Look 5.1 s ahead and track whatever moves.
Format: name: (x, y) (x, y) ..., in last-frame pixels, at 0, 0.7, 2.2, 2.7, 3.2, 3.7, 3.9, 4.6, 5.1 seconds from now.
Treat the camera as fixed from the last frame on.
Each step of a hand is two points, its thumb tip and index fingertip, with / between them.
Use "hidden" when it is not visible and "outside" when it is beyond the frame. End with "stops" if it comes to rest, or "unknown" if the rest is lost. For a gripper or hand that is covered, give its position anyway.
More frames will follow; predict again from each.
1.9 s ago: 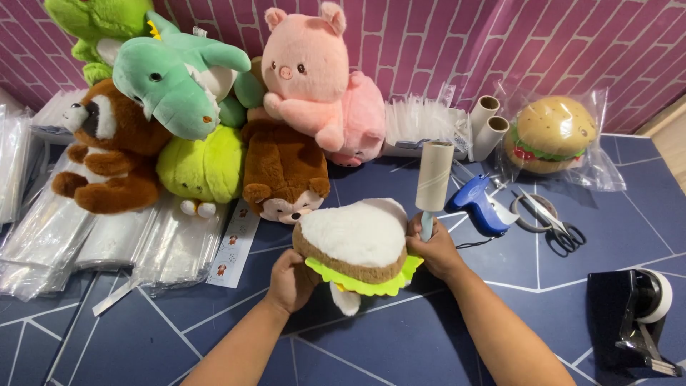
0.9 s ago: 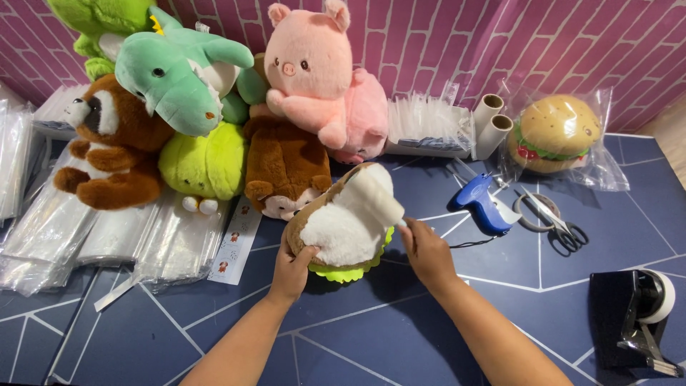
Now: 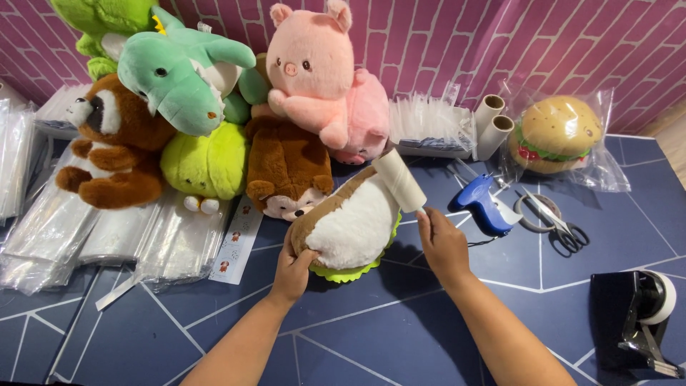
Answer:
lint roller with light blue handle: (401, 182) (388, 196) (357, 239) (349, 248) (352, 241) (372, 215) (349, 245) (351, 240) (384, 200)
left hand: (316, 249)/(307, 216) (306, 242)/(297, 215) (301, 238)/(299, 215) (305, 239)/(303, 211) (311, 244)/(302, 213) (311, 247)/(305, 213) (309, 245)/(305, 216) (307, 240)/(310, 216) (328, 247)/(308, 231)
right hand: (419, 215)/(422, 213) (404, 227)/(408, 221) (386, 254)/(393, 245) (379, 260)/(387, 251) (379, 260)/(388, 251) (394, 243)/(402, 238) (380, 261)/(387, 253) (379, 258)/(386, 248) (398, 228)/(405, 225)

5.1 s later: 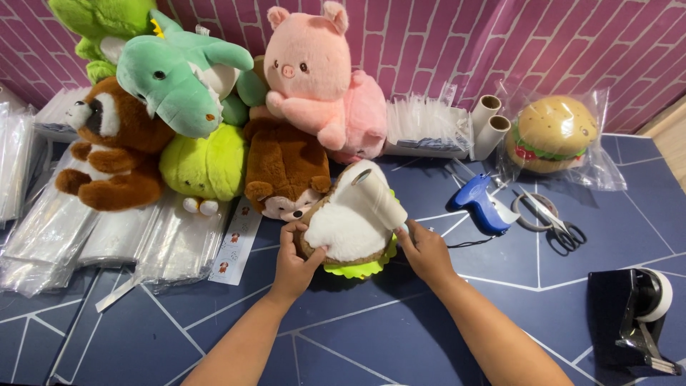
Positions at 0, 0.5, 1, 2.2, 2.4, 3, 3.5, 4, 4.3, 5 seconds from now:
white sandwich plush with animal face: (347, 222) (348, 220) (346, 219) (354, 224) (354, 221) (363, 225) (372, 250) (379, 274) (374, 279) (347, 242)
lint roller with light blue handle: (382, 200) (362, 231) (384, 202) (394, 194) (380, 210) (424, 177) (433, 182) (446, 180) (435, 182) (410, 192)
left hand: (326, 248)/(306, 232) (307, 241)/(316, 230) (311, 238)/(304, 239) (313, 249)/(308, 253) (311, 245)/(306, 252) (315, 255)/(306, 251) (308, 255)/(282, 228) (348, 277)/(339, 244) (348, 266)/(344, 248) (293, 230)/(306, 222)
right hand: (396, 228)/(403, 225) (386, 249)/(394, 242) (398, 229)/(407, 228) (411, 228)/(424, 226) (401, 239)/(412, 233) (421, 215)/(413, 217) (419, 235)/(410, 218) (407, 234)/(424, 230) (399, 236)/(416, 232) (421, 225)/(418, 226)

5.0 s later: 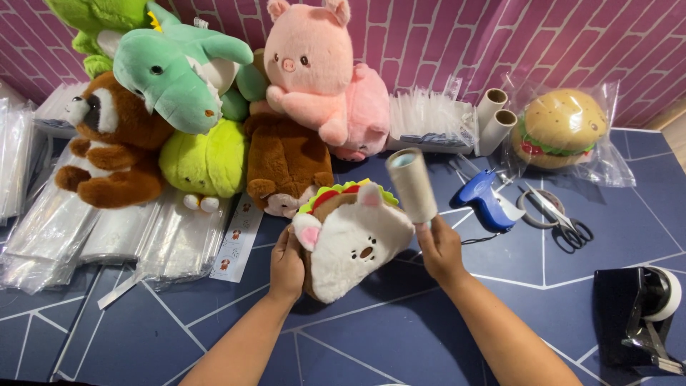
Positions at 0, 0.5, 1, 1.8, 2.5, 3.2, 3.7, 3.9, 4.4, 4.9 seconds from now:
white sandwich plush with animal face: (349, 239) (349, 238) (347, 236) (342, 233) (342, 231) (340, 231) stops
lint roller with light blue handle: (413, 189) (401, 181) (349, 235) (359, 218) (347, 253) (348, 255) (380, 213) (356, 271) (352, 258) (353, 261)
left hand: (294, 227)/(308, 220) (293, 227)/(305, 217) (291, 228)/(305, 219) (285, 225)/(296, 217) (283, 220)/(296, 215) (280, 222)/(294, 218) stops
right hand: (424, 222)/(421, 223) (419, 215)/(425, 208) (384, 250)/(385, 235) (389, 243)/(393, 229) (380, 261)/(386, 250) (383, 262)/(389, 254) (406, 238)/(413, 232) (389, 267)/(397, 257) stops

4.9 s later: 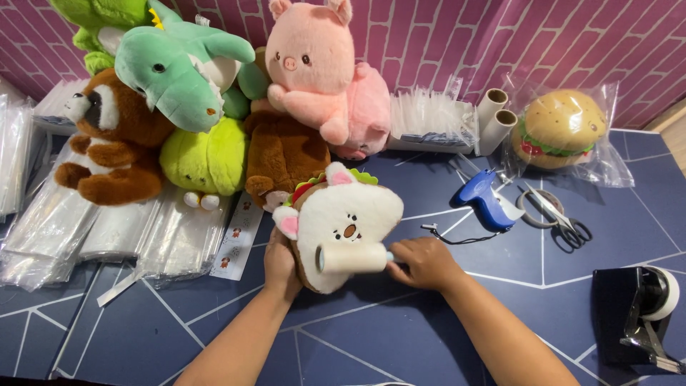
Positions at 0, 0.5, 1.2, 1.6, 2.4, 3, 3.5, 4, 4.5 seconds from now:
white sandwich plush with animal face: (340, 224) (340, 229) (348, 231) (354, 237) (350, 238) (347, 235) (340, 231) (325, 218) (325, 218)
lint roller with light blue handle: (354, 258) (370, 216) (335, 272) (351, 239) (375, 216) (355, 239) (372, 209) (391, 201) (369, 219)
left hand: (281, 223)/(292, 213) (281, 222)/(292, 214) (292, 225)/(307, 219) (299, 234)/(312, 225) (294, 226)/(309, 221) (289, 224)/(306, 219) (283, 223)/(294, 215) (272, 226)/(280, 213) (264, 220)/(272, 207)
right hand: (387, 262)/(397, 256) (396, 245)/(403, 239) (371, 274)/(381, 264) (381, 262)/(389, 253) (400, 241)/(407, 231) (386, 254)/(392, 245) (399, 239)/(405, 232) (412, 232)/(420, 238) (395, 242)/(403, 238)

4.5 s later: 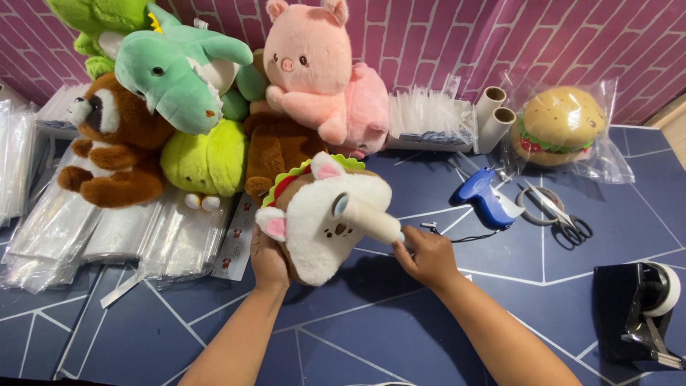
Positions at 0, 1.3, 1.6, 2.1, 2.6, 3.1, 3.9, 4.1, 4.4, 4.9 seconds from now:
white sandwich plush with animal face: (325, 219) (321, 217) (322, 217) (318, 217) (327, 221) (336, 224) (341, 232) stops
lint roller with light blue handle: (369, 219) (356, 242) (335, 282) (391, 196) (365, 218) (325, 276) (372, 201) (349, 235) (351, 231) (327, 265)
left hand: (264, 221)/(272, 208) (265, 220)/(275, 208) (268, 230)/(276, 219) (267, 223)/(274, 212) (267, 223)/(274, 209) (272, 221)/(286, 214) (287, 223)/(303, 217) (286, 222)/(301, 217) stops
right hand: (395, 242)/(403, 237) (386, 258)/(393, 251) (368, 279)/(379, 271) (407, 228)/(403, 233) (389, 247)/(397, 245) (362, 281)/(373, 272) (392, 236)/(396, 233) (377, 260)/(383, 254) (378, 255)/(384, 246) (363, 274)/(368, 264)

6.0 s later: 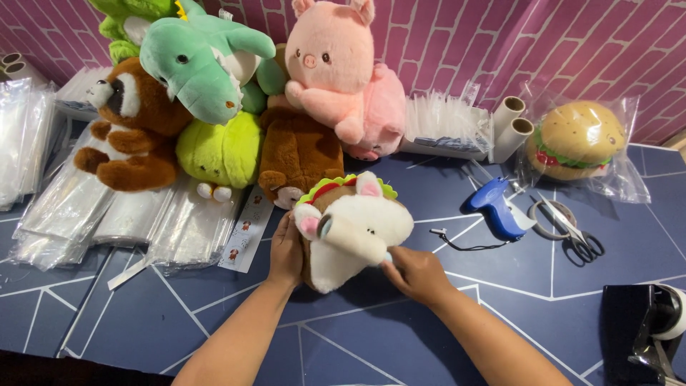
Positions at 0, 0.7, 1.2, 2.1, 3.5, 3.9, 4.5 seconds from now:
lint roller with light blue handle: (355, 240) (381, 216) (362, 231) (351, 243) (350, 243) (352, 242) (361, 270)
left hand: (294, 214)/(309, 210) (302, 214)/(309, 208) (346, 254)/(317, 216) (343, 259)/(326, 217) (347, 259)/(326, 218) (339, 254)/(328, 218) (360, 297)/(335, 256)
right hand: (385, 263)/(390, 254) (400, 246)/(388, 258) (384, 260)/(388, 245) (385, 263)/(381, 245) (387, 261)/(373, 253) (386, 264)/(371, 258) (389, 268)/(389, 252)

